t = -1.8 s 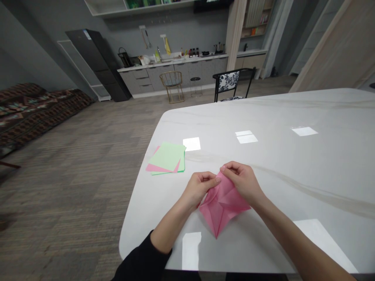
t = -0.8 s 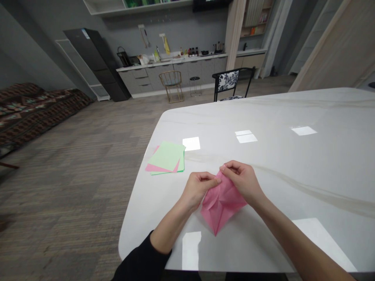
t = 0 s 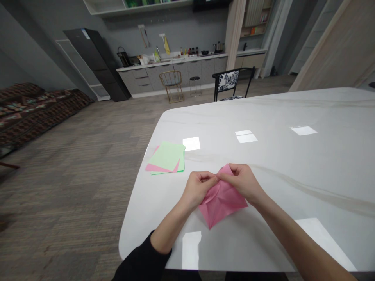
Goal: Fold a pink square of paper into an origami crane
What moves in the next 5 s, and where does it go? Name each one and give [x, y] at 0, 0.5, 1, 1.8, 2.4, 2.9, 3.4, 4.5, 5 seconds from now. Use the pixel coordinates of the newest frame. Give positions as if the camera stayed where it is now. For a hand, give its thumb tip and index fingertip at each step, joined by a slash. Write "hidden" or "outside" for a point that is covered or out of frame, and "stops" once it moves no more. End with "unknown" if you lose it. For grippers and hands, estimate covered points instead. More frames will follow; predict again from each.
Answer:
creased pink origami paper: [222, 197] [223, 195] [227, 182] [224, 180] [220, 190] [219, 194] [221, 195] [216, 182] [216, 180]
left hand: [221, 177]/[221, 182] [222, 179]/[220, 185] [218, 181]/[223, 167] [207, 179]/[219, 164] [216, 172]/[218, 176] [219, 178]/[214, 189] [219, 178]/[219, 184] [206, 168]/[209, 168] [208, 168]/[210, 170]
right hand: [220, 174]/[227, 180] [222, 170]/[225, 176] [229, 162]/[235, 171] [228, 162]/[232, 170] [223, 168]/[225, 174] [220, 171]/[226, 178] [221, 170]/[226, 177] [221, 170]/[221, 165] [223, 168]/[224, 168]

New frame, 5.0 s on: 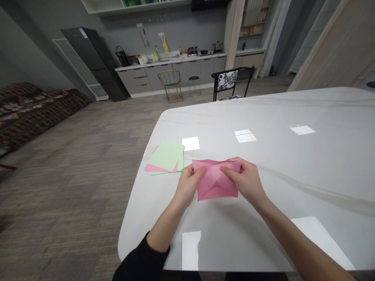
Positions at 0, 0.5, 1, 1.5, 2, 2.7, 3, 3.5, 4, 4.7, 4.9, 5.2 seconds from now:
creased pink origami paper: [216, 180] [218, 176] [213, 171] [222, 172] [207, 157] [212, 167] [215, 167] [213, 175] [216, 195] [223, 202] stops
left hand: [208, 168]/[209, 170] [209, 169]/[210, 166] [209, 171]/[207, 170] [217, 183]/[216, 161] [203, 162]/[199, 163] [191, 157]/[189, 148] [206, 164]/[211, 166] [204, 163]/[206, 173] [213, 173]/[213, 184] [218, 178]/[218, 184] stops
right hand: [223, 167]/[224, 168] [224, 168]/[226, 168] [219, 170]/[222, 162] [226, 171]/[224, 167] [229, 160]/[221, 161] [225, 164]/[220, 163] [220, 169]/[220, 173] [218, 168]/[213, 159] [231, 160]/[217, 167] [221, 171]/[219, 177] stops

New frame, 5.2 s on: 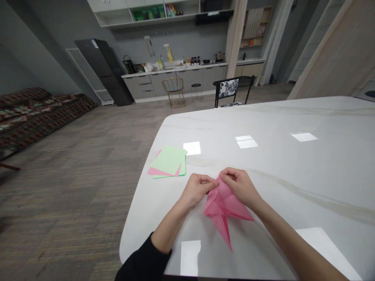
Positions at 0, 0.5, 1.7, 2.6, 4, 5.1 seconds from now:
creased pink origami paper: [224, 205] [222, 204] [221, 205] [221, 205] [225, 197] [222, 199]
right hand: [222, 176]/[220, 181] [220, 175]/[218, 182] [222, 178]/[220, 181] [221, 179]/[220, 183] [222, 176]/[228, 187] [217, 183]/[219, 186]

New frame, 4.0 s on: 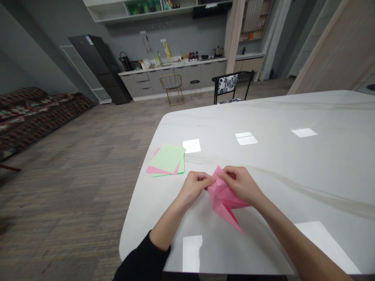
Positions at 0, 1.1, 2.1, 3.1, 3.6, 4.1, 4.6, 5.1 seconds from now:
creased pink origami paper: [223, 194] [221, 196] [225, 199] [224, 196] [228, 192] [213, 177] [209, 177] [205, 181]
left hand: [217, 179]/[217, 185] [218, 182]/[218, 186] [222, 185]/[220, 190] [219, 182]/[219, 190] [214, 180]/[221, 171] [204, 168]/[198, 162] [201, 164]/[205, 163] [192, 162]/[197, 165]
right hand: [220, 174]/[226, 184] [216, 180]/[217, 183] [223, 168]/[223, 171] [223, 169]/[223, 173] [229, 163]/[229, 167] [229, 162]/[219, 168] [217, 172]/[210, 173] [214, 182]/[199, 178]

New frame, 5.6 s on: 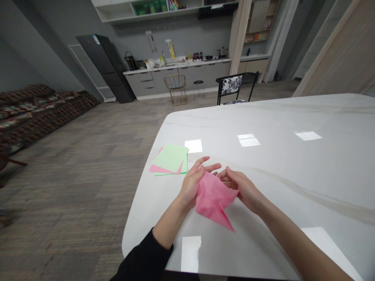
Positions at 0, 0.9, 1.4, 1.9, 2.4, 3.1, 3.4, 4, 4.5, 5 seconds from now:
left hand: [205, 165]/[209, 159] [215, 170]/[222, 171] [210, 167]/[220, 169] [214, 171]/[217, 178] [214, 171]/[217, 173] [214, 171]/[217, 171] [211, 170]/[215, 170] stops
right hand: [225, 168]/[217, 184] [217, 176]/[219, 185] [215, 178]/[215, 187] [217, 176]/[221, 186] [215, 180]/[220, 189] stops

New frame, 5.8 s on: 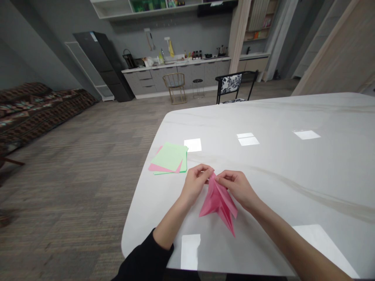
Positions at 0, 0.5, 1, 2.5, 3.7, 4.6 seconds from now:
creased pink origami paper: [219, 198] [222, 199] [221, 201] [212, 182] [221, 177] [222, 198]
left hand: [212, 168]/[214, 172] [217, 173]/[215, 175] [215, 173]/[216, 178] [210, 167]/[213, 171] [215, 174]/[222, 166] [220, 175]/[218, 182]
right hand: [216, 178]/[217, 184] [217, 176]/[218, 183] [217, 177]/[216, 184] [218, 187]/[213, 171] [232, 160]/[231, 170] [222, 169]/[224, 178]

